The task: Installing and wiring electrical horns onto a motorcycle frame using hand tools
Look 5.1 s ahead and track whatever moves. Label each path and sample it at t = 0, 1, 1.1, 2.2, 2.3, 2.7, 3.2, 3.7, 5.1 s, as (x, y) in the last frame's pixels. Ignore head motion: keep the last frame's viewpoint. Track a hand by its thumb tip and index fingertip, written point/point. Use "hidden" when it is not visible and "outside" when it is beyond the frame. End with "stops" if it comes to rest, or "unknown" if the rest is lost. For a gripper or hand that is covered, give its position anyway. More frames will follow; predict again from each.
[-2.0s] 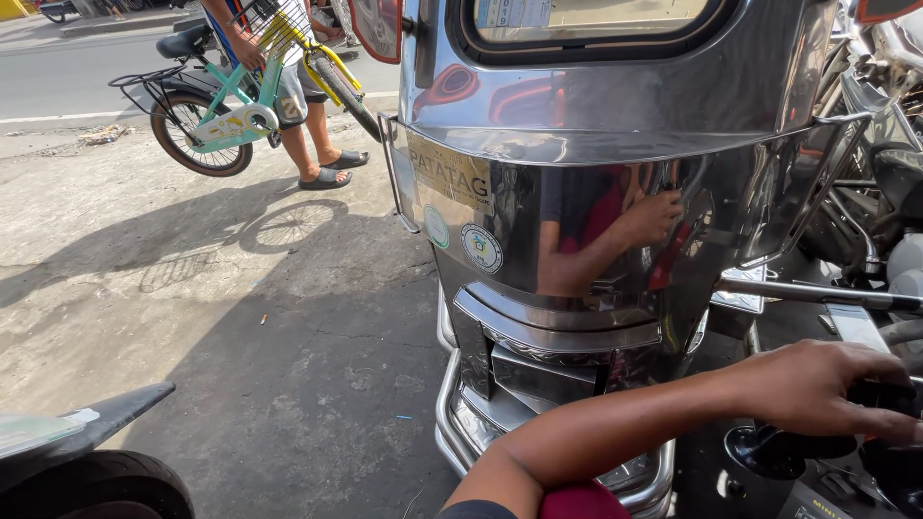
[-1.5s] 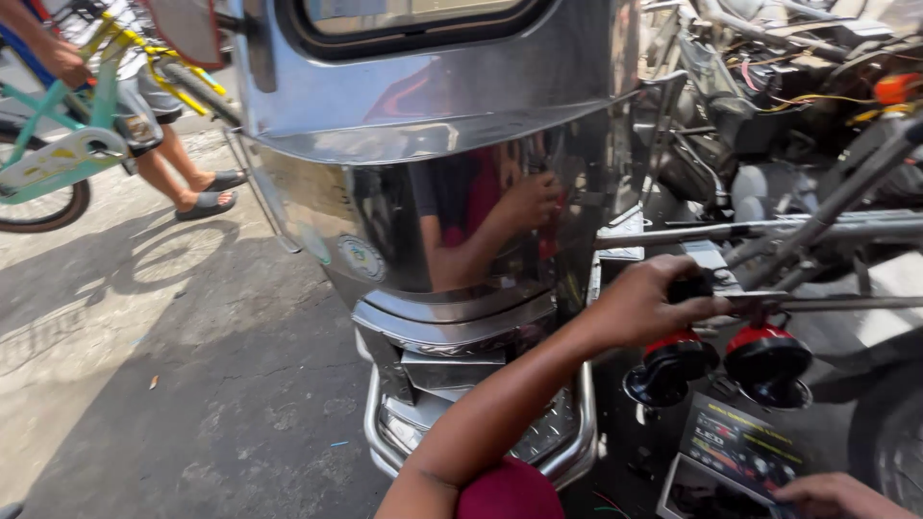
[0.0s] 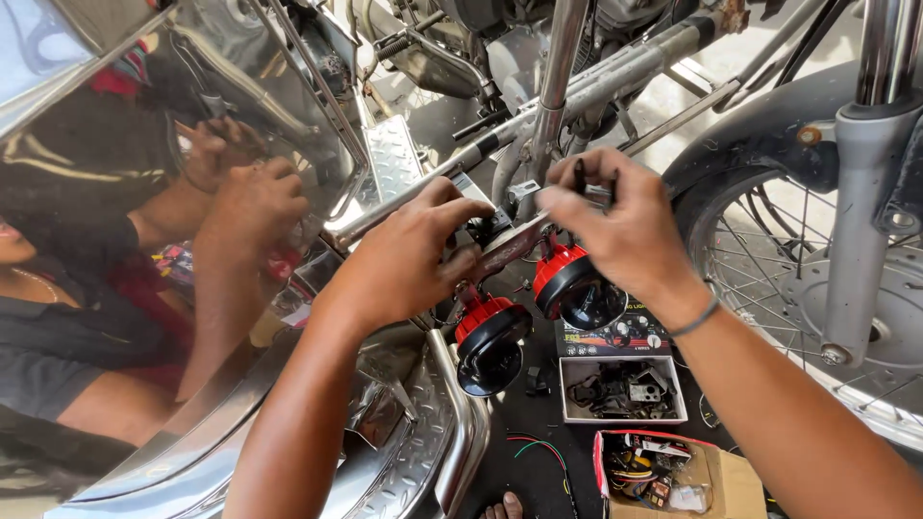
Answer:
small black mounting bracket: (578, 176) (568, 165) (571, 178) (506, 178) (504, 183) (505, 189) (512, 185) (507, 189) (510, 172)
left hand: (480, 251)/(494, 217) (468, 260)/(494, 238) (476, 268)/(493, 243) (494, 228)/(490, 169) (496, 234)/(494, 149) (503, 226)/(505, 176) (499, 225)/(504, 152) (494, 228)/(486, 155) (468, 237)/(479, 226)
right hand: (549, 196)/(558, 192) (585, 183)/(551, 157) (567, 178)/(538, 153) (501, 139)/(473, 141) (497, 143)/(472, 143) (505, 188)/(463, 167) (513, 181)/(501, 170) (511, 183)/(504, 187) (505, 170)/(504, 167)

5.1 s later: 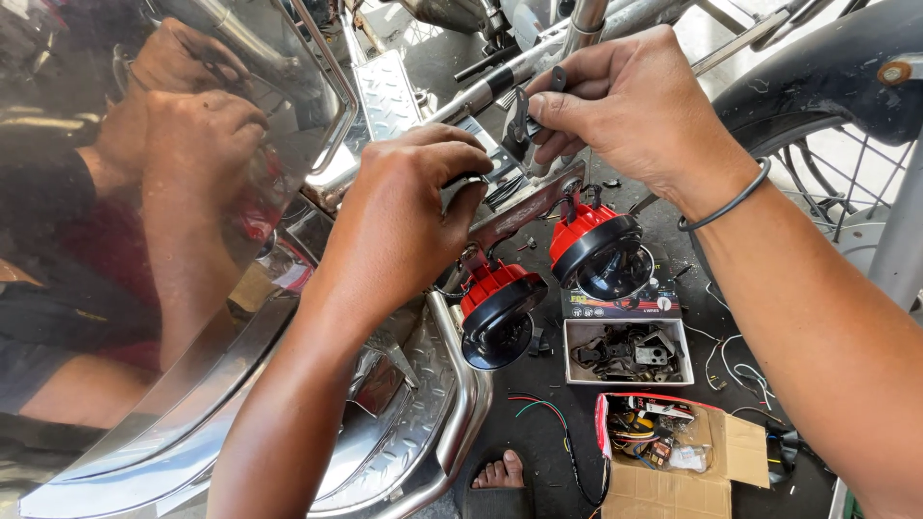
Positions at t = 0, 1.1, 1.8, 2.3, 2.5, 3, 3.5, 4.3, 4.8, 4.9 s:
small black mounting bracket: (531, 110) (525, 131) (529, 130) (532, 125) (544, 116) outside outside outside hidden hidden
left hand: (480, 189)/(494, 177) (485, 217)/(495, 211) (491, 214)/(499, 206) (497, 210)/(495, 208) (506, 218)/(505, 216) outside (783, 515)/(782, 512) (835, 459)/(840, 450) outside outside
right hand: (525, 107)/(524, 103) (527, 124)/(523, 127) (527, 124)/(524, 130) (528, 123)/(525, 129) (533, 104)/(583, 130) outside outside outside outside outside

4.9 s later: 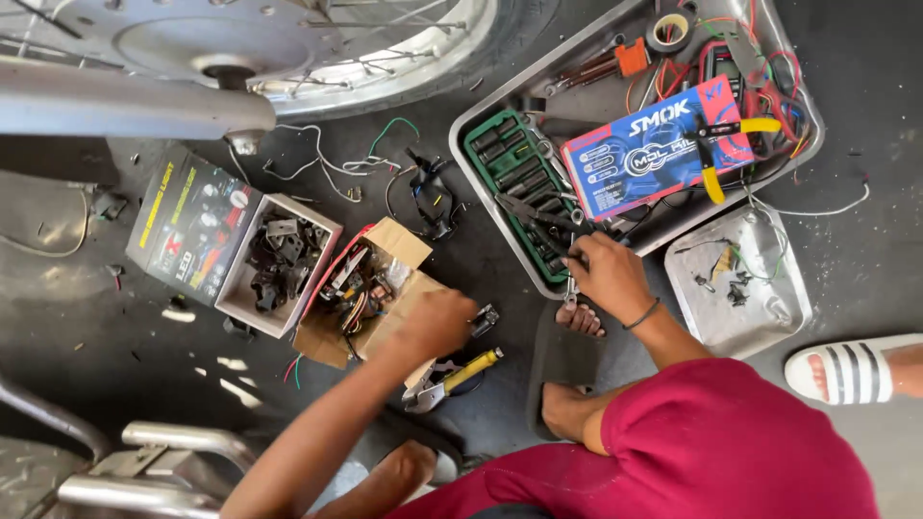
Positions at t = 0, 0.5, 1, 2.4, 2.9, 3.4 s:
black cylindrical switch with wires: (483, 320) (508, 324) (497, 316) (629, 240) (576, 284) (602, 278)
left hand: (465, 320)/(465, 323) (517, 341)/(509, 314) (503, 362)/(474, 329) (506, 284)/(516, 284) (570, 288)/(567, 263) (614, 290)/(605, 280)
right hand: (569, 262)/(574, 254) (556, 315)/(549, 271) (504, 323)/(499, 304) (604, 247)/(599, 245) (571, 321)/(557, 326) (599, 307)/(605, 265)

